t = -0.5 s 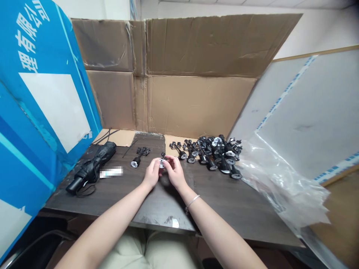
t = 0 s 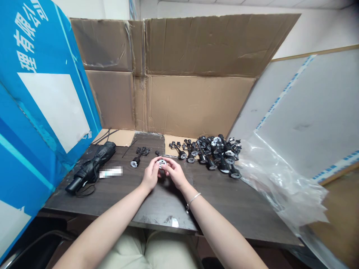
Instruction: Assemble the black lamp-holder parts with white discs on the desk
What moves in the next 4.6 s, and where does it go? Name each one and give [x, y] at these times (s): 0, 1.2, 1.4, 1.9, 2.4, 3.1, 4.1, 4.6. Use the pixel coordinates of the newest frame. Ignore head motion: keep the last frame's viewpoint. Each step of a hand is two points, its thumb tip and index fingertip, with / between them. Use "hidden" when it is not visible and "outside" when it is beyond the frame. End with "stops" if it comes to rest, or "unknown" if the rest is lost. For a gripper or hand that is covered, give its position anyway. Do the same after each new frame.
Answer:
black lamp holder with white disc: [161, 161] [162, 164] [160, 164] [156, 161] [174, 153] [186, 148] hidden hidden
black lamp holder with white disc: [136, 160] [136, 160] [136, 160] [136, 160] [136, 160] [136, 160] [149, 148] [162, 163]
left hand: [158, 162]/[161, 158] [160, 164]/[165, 163] [155, 163]/[162, 159] [154, 162]/[158, 157] [155, 162]/[155, 155] [127, 170]/[135, 155] [151, 149]/[149, 147] [163, 165]/[160, 160]
right hand: [161, 165]/[161, 159] [159, 171]/[158, 165] [157, 172]/[157, 159] [175, 155]/[163, 155] [168, 161]/[168, 151] [185, 149]/[183, 143] [164, 165]/[161, 156] [162, 168]/[159, 157]

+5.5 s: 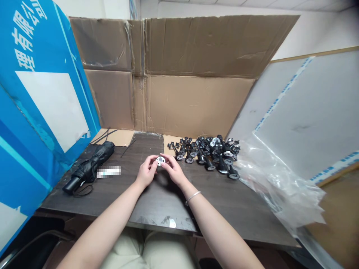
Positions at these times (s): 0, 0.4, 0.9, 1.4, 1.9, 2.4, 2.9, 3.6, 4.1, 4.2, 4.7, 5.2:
left hand: [157, 162]/[158, 158] [156, 162]/[158, 158] [157, 162]/[160, 159] [157, 161]/[159, 160] [156, 161]/[159, 157] [157, 162]/[163, 158] [165, 173]/[165, 158] [164, 177]/[165, 162] [165, 177]/[165, 164] [165, 175]/[164, 161] [160, 162]/[162, 158] [159, 163]/[161, 159]
right hand: [161, 163]/[160, 155] [160, 165]/[158, 158] [161, 165]/[160, 159] [160, 165]/[160, 159] [160, 163]/[160, 159] [161, 162]/[159, 160] [161, 167]/[160, 164] [158, 169]/[156, 168] [157, 170]/[155, 169] [158, 168]/[155, 166] [162, 164]/[163, 159] [162, 162]/[161, 160]

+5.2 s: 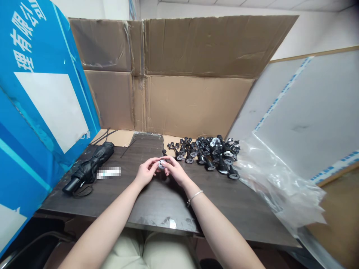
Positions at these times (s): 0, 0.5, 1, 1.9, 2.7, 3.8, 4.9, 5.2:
left hand: [159, 164]/[161, 159] [164, 173]/[163, 160] [162, 170]/[164, 160] [160, 167]/[163, 160] [160, 165]/[162, 160] [160, 162]/[161, 160] stops

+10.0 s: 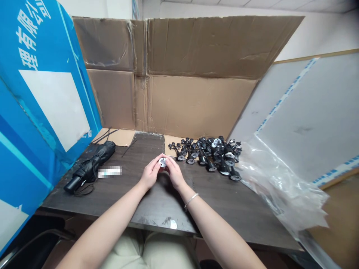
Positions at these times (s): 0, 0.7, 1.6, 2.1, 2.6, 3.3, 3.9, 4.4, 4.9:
black lamp holder with white disc: [163, 162] [161, 161] [154, 162] [155, 163] [159, 162] [193, 146] hidden hidden hidden
left hand: [159, 163]/[163, 155] [159, 167]/[162, 157] [157, 165]/[161, 159] [158, 167]/[161, 159] [158, 168]/[163, 155] [161, 169]/[164, 160] [163, 169]/[165, 168] [164, 170]/[165, 171] [164, 171]/[166, 171]
right hand: [166, 160]/[161, 156] [159, 167]/[162, 157] [159, 164]/[159, 166] [159, 166]/[160, 167] [159, 167]/[163, 158] [192, 146]/[194, 145] [228, 142]/[226, 143] [230, 155]/[229, 148] [228, 153]/[229, 146]

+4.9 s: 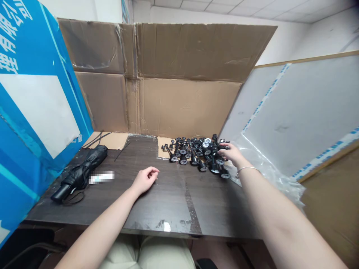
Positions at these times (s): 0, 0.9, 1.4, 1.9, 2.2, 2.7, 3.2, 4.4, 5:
black lamp holder with white disc: [219, 147] [154, 161] [156, 164] [156, 163] [155, 164] stops
left hand: [157, 174]/[159, 174] [156, 171]/[148, 155] [158, 173]/[155, 158] [155, 170]/[153, 159] [156, 173]/[152, 160] [157, 173]/[152, 162] [158, 174]/[153, 163] [152, 167]/[153, 158] [154, 168]/[153, 160]
right hand: [218, 152]/[219, 146] [156, 163]/[154, 156] [155, 168]/[154, 158] [156, 171]/[158, 158] [157, 170]/[156, 160] [158, 167]/[160, 166] [157, 167]/[159, 166] [157, 166]/[155, 160] [157, 167]/[154, 164]

